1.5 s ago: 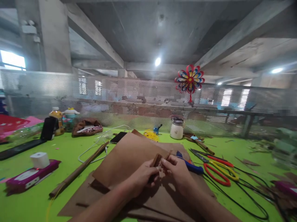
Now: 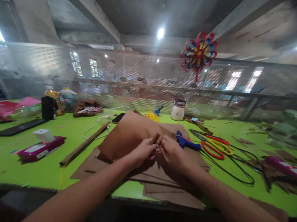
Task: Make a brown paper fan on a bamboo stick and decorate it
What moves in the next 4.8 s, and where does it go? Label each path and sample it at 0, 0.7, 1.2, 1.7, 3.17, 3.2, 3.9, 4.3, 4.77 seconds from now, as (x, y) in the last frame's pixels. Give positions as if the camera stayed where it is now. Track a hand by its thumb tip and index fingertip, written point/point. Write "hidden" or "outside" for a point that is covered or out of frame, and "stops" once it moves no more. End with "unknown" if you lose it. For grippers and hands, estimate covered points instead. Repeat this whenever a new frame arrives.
pleated brown paper piece: (155, 139) (155, 137) (148, 135) (147, 133) (159, 145) (159, 145) (162, 140) (161, 136) (161, 136)
narrow folded brown paper strip: (160, 142) (165, 133) (159, 135) (155, 139) (173, 137) stops
left hand: (162, 148)/(157, 148) (161, 146)/(159, 148) (156, 139)/(154, 141) (155, 135)/(151, 139) (163, 146)/(167, 156) (164, 145)/(168, 155) (161, 141)/(159, 144) (160, 138)/(158, 141) (160, 138)/(158, 142)
right hand: (160, 146)/(158, 150) (162, 138)/(162, 143) (162, 142)/(161, 143) (158, 146)/(158, 150) (162, 140)/(165, 144) (163, 139)/(165, 143) (165, 136)/(169, 141) (173, 127)/(167, 136) (167, 132)/(165, 140)

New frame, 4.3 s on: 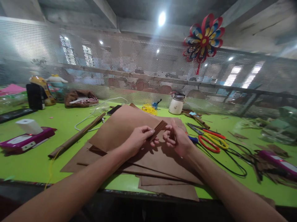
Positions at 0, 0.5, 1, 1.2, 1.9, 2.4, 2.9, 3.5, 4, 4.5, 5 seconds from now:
left hand: (157, 131)/(155, 134) (157, 131)/(155, 135) (156, 132)/(154, 136) (155, 131)/(153, 135) (154, 130)/(153, 133) (155, 131)/(154, 130) (151, 124)/(153, 136) (155, 131)/(157, 134) (157, 134)/(157, 136) (154, 129)/(153, 134) (151, 128)/(150, 134)
right hand: (171, 120)/(164, 129) (165, 125)/(162, 133) (159, 133)/(164, 137) (159, 134)/(164, 137) (158, 134)/(165, 137) (161, 134)/(161, 137) (165, 134)/(161, 133) (164, 135)/(160, 128) (164, 126)/(168, 134) (162, 128)/(169, 135) (162, 130)/(169, 136)

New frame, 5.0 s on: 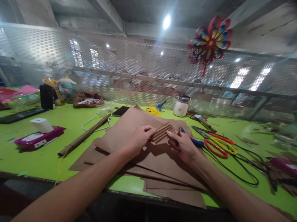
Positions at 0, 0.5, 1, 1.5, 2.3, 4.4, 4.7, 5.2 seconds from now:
pleated brown paper piece: (162, 133) (166, 133) (168, 131) (166, 136) (163, 134) (163, 133) (164, 130) (170, 136)
narrow folded brown paper strip: (180, 131) (184, 129) (189, 127) (188, 128) (180, 131) (186, 123) hidden hidden
left hand: (156, 130)/(155, 135) (159, 133)/(160, 136) (161, 136)/(168, 135) (157, 124)/(162, 134) (161, 131)/(163, 138) (158, 131)/(158, 133) (159, 131)/(163, 128) (164, 135)/(168, 132)
right hand: (167, 132)/(174, 138) (176, 124)/(179, 133) (176, 129)/(176, 128) (175, 132)/(173, 130) (166, 135)/(172, 140) (179, 124)/(179, 126) (175, 125)/(172, 127) (166, 134)/(161, 137)

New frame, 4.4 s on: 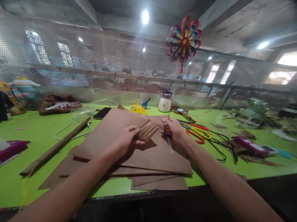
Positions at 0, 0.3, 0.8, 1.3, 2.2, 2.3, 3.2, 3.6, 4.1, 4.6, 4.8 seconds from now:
pleated brown paper piece: (147, 131) (148, 128) (153, 133) (154, 136) (141, 126) (139, 125) (128, 115) stops
scissors with red and yellow handles: (194, 131) (194, 131) (194, 131) (194, 131) (194, 125) (197, 122) (143, 139) stops
left hand: (142, 130)/(142, 132) (143, 130)/(147, 127) (147, 133)/(151, 129) (148, 136)/(152, 136) (137, 127)/(140, 127) (136, 126)/(138, 127) (125, 117)/(128, 117) (124, 116)/(127, 117) stops
right hand: (162, 120)/(162, 122) (159, 122)/(155, 124) (151, 132)/(145, 135) (156, 120)/(153, 126) (196, 128)/(193, 124) (196, 124)/(193, 117) (139, 138)/(142, 133) (140, 137)/(142, 134) (141, 141)/(142, 136) stops

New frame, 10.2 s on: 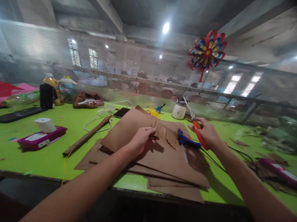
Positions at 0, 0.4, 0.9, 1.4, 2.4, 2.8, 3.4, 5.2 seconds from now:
pleated brown paper piece: (159, 130) (147, 124) (152, 124) (149, 124) (160, 132) (162, 133) (162, 131) (164, 134)
scissors with red and yellow handles: (195, 123) (175, 159) (175, 162) stops
brown paper offcut: (171, 141) (171, 141) (169, 140) (191, 118) hidden hidden hidden hidden
left hand: (159, 130)/(156, 135) (150, 123)/(149, 126) (151, 125)/(150, 128) (149, 124)/(148, 127) (159, 128)/(160, 133) (162, 133)/(160, 137) (161, 131)/(159, 135) unknown
right hand: (189, 126)/(192, 121) (180, 162)/(175, 152) (171, 144)/(169, 141) (196, 127)/(189, 120) (164, 135)/(166, 139) stops

